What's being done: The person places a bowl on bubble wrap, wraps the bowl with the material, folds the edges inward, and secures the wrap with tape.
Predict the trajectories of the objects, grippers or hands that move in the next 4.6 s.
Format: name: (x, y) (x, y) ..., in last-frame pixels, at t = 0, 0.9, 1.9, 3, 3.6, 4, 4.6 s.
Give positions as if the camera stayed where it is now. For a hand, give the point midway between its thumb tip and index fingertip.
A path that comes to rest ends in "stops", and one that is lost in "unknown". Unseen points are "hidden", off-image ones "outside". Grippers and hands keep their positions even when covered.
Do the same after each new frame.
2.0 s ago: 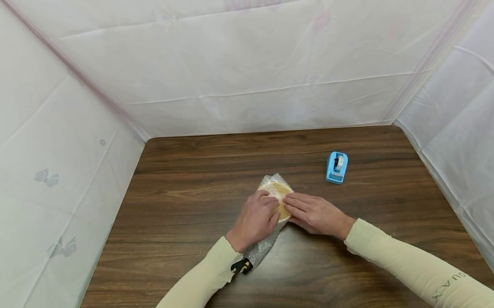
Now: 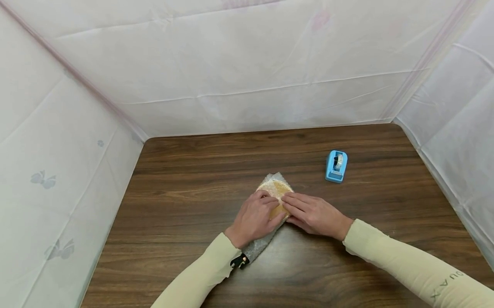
clear bubble wrap sheet: (271, 216) (269, 216) (259, 221) (258, 222) (262, 220) (258, 221) (258, 222)
left hand: (276, 211) (277, 212) (240, 218) (225, 260) (250, 219) (228, 247) (225, 252)

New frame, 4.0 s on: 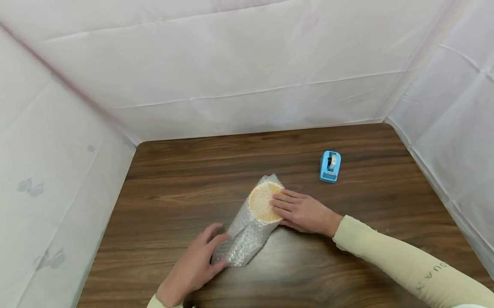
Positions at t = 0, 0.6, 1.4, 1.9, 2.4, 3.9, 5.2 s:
clear bubble wrap sheet: (254, 223) (254, 224) (259, 223) (261, 220) (262, 220) (265, 211) (269, 203)
left hand: (224, 249) (222, 255) (235, 251) (242, 241) (252, 235) (255, 214) (264, 181)

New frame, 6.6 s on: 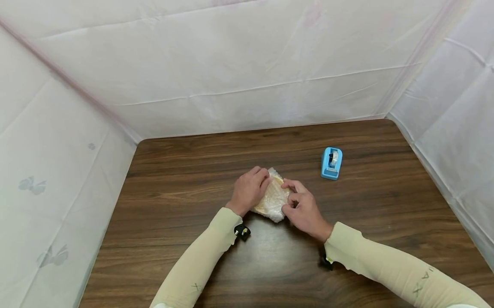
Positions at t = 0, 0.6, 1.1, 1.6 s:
left hand: (263, 179) (263, 185) (262, 198) (271, 204)

